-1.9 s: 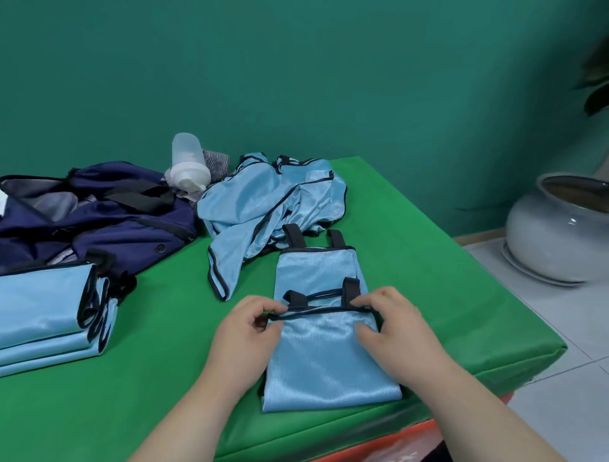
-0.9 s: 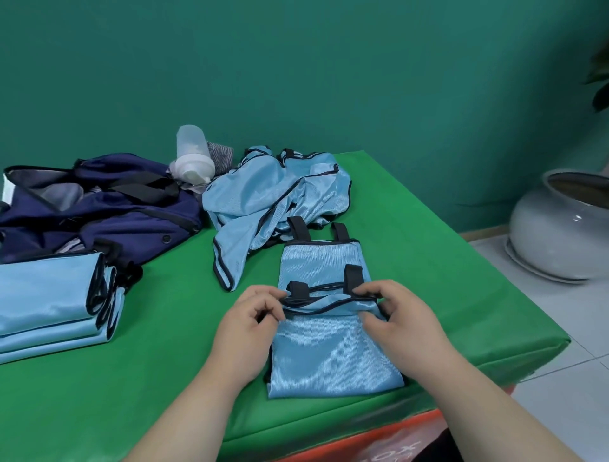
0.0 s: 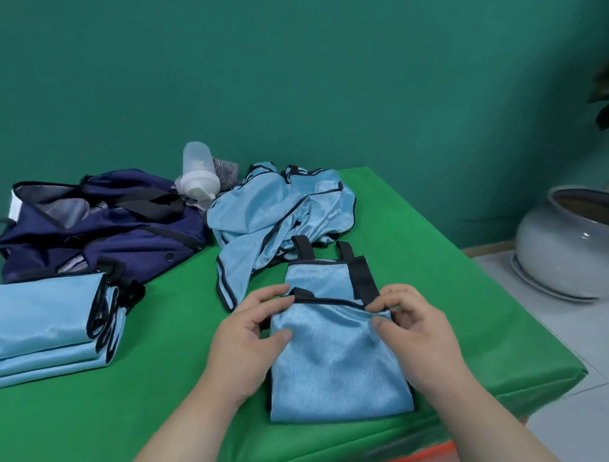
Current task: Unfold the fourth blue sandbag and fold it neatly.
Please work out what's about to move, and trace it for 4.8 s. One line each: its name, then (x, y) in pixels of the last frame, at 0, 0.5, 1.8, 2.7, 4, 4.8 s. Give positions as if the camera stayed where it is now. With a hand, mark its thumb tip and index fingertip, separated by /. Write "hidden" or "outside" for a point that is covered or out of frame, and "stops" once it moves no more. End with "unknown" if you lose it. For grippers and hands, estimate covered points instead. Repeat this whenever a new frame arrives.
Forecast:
light blue black-trimmed fabric sandbag: (335, 348) (333, 315) (333, 318) (323, 359) (319, 370) (317, 361)
left hand: (290, 331)/(296, 302) (292, 276)/(305, 252) (301, 265)/(305, 257) (283, 285)/(280, 282) (275, 379)/(289, 340) (278, 425)/(288, 396)
right hand: (371, 321)/(368, 315) (359, 267)/(356, 260) (353, 268)/(348, 263) (329, 309)/(328, 304) (354, 362)/(343, 331) (377, 399)/(371, 397)

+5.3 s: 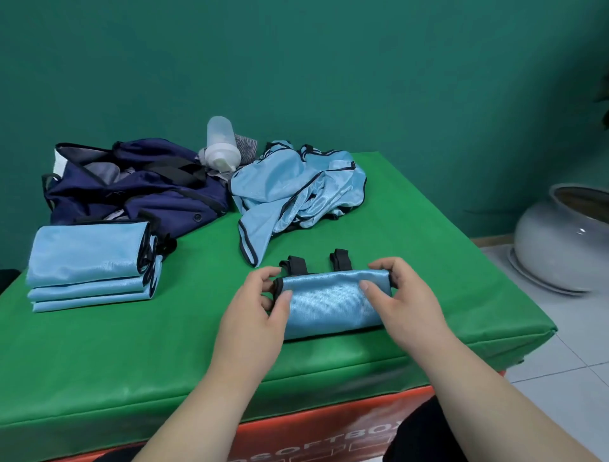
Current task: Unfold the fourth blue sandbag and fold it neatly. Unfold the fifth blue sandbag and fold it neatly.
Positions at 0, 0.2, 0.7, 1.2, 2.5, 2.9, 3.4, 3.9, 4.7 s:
light blue black-trimmed fabric sandbag: (331, 303) (323, 302) (334, 300) (324, 301) (321, 296) (285, 294) (135, 268) (111, 252) (109, 244)
left hand: (289, 292)/(284, 273) (283, 282)/(277, 267) (313, 297)/(315, 283) (304, 302)/(304, 271) (287, 294)/(294, 269) (241, 304)/(244, 263) (66, 282)/(67, 231) (45, 264)/(63, 228) (64, 259)/(81, 220)
right hand: (361, 284)/(370, 275) (350, 273)/(358, 260) (345, 273)/(356, 257) (340, 286)/(340, 261) (356, 285)/(346, 265) (324, 293)/(319, 266) (176, 263)/(163, 231) (142, 247)/(137, 225) (140, 242)/(129, 218)

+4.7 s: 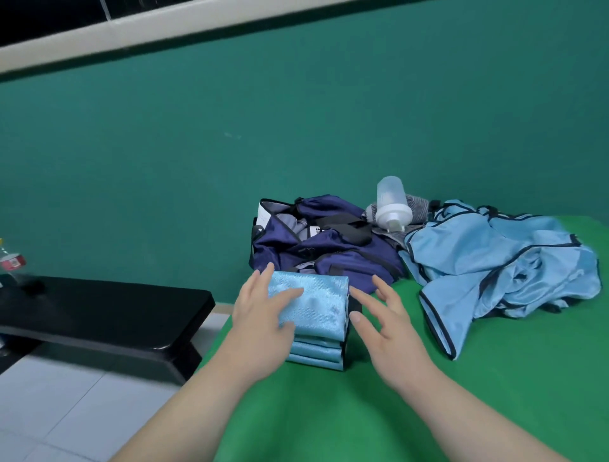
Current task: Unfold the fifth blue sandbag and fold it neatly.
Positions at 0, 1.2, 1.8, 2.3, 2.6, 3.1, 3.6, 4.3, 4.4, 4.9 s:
light blue black-trimmed fabric sandbag: (312, 305) (293, 303) stops
light blue black-trimmed fabric sandbag: (471, 257) (471, 257) (449, 268) (509, 311) (542, 349) (547, 392) (526, 379) (524, 369) (518, 365) (508, 365)
left hand: (286, 318)/(301, 283) (468, 312)/(454, 294) (443, 298)/(434, 285) (444, 298)/(439, 293) (477, 374)/(475, 341) (503, 442)/(501, 443) (458, 431)/(449, 393) (430, 418)/(426, 384) (425, 413)/(420, 381) (444, 403)/(438, 401)
right hand: (349, 313)/(346, 290) (534, 279)/(522, 254) (447, 260)/(442, 258) (528, 326)/(519, 323) (568, 420)/(558, 418) outside/(568, 448) outside/(579, 411) (462, 461)/(455, 401) (450, 437)/(446, 408) (501, 426)/(514, 442)

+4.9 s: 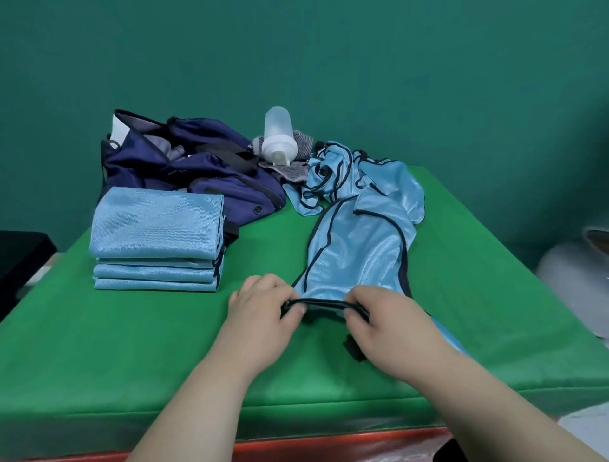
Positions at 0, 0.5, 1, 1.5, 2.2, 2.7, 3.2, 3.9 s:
light blue black-trimmed fabric sandbag: (357, 262) (454, 276) hidden hidden hidden hidden hidden outside
left hand: (306, 301)/(303, 300) (440, 312)/(398, 313) unknown
right hand: (346, 307)/(353, 316) (431, 296)/(422, 298) unknown

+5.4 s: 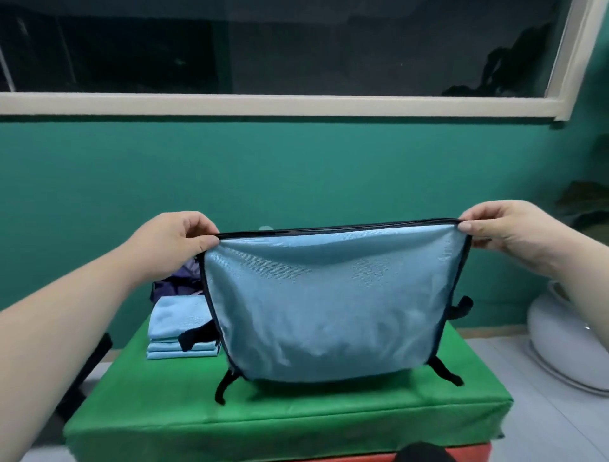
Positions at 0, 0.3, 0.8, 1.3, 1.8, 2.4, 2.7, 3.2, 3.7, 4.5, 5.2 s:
light blue black-trimmed fabric sandbag: (335, 305) (330, 311) (320, 202) (333, 155) (340, 241) (335, 357) (334, 357) (336, 339) (338, 348) (333, 339) (330, 337)
left hand: (217, 238)/(216, 240) (227, 221)/(227, 223) (239, 113)/(242, 119) (246, 97)/(249, 100) (239, 197)/(241, 197) (245, 317)/(244, 318) (255, 306)/(254, 307) (272, 280)/(272, 283) (275, 300)/(274, 295) (249, 366)/(252, 365) (248, 365)/(258, 344)
right hand: (468, 234)/(460, 229) (431, 217)/(432, 216) (398, 111)/(400, 112) (428, 82)/(430, 79) (452, 198)/(454, 196) (441, 314)/(444, 310) (427, 311)/(428, 310) (399, 284)/(401, 286) (383, 299)/(385, 294) (286, 368)/(285, 361) (287, 375)/(284, 371)

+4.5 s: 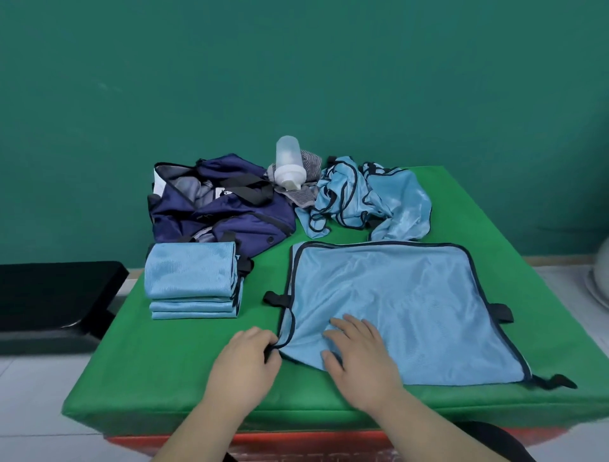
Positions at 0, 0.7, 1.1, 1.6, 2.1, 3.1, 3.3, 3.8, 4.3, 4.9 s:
light blue black-trimmed fabric sandbag: (390, 312) (388, 311) (387, 310) (385, 312) (384, 315) (385, 324) (382, 339) (386, 386) (379, 351) (368, 343)
left hand: (277, 344)/(280, 338) (276, 352)/(287, 317) (275, 352)/(279, 332) (269, 367)/(264, 350) (295, 382)/(293, 352) (263, 381)/(280, 372) (267, 389)/(283, 382) (244, 421)/(262, 431) (264, 313)/(283, 312) (327, 358)/(322, 329)
right hand: (326, 349)/(323, 330) (327, 354)/(322, 341) (331, 355)/(322, 341) (331, 357)/(320, 335) (413, 377)/(399, 348) (518, 386)/(509, 384) (528, 400)/(522, 400) (576, 412)/(559, 402) (499, 318)/(483, 312) (415, 344)/(414, 310)

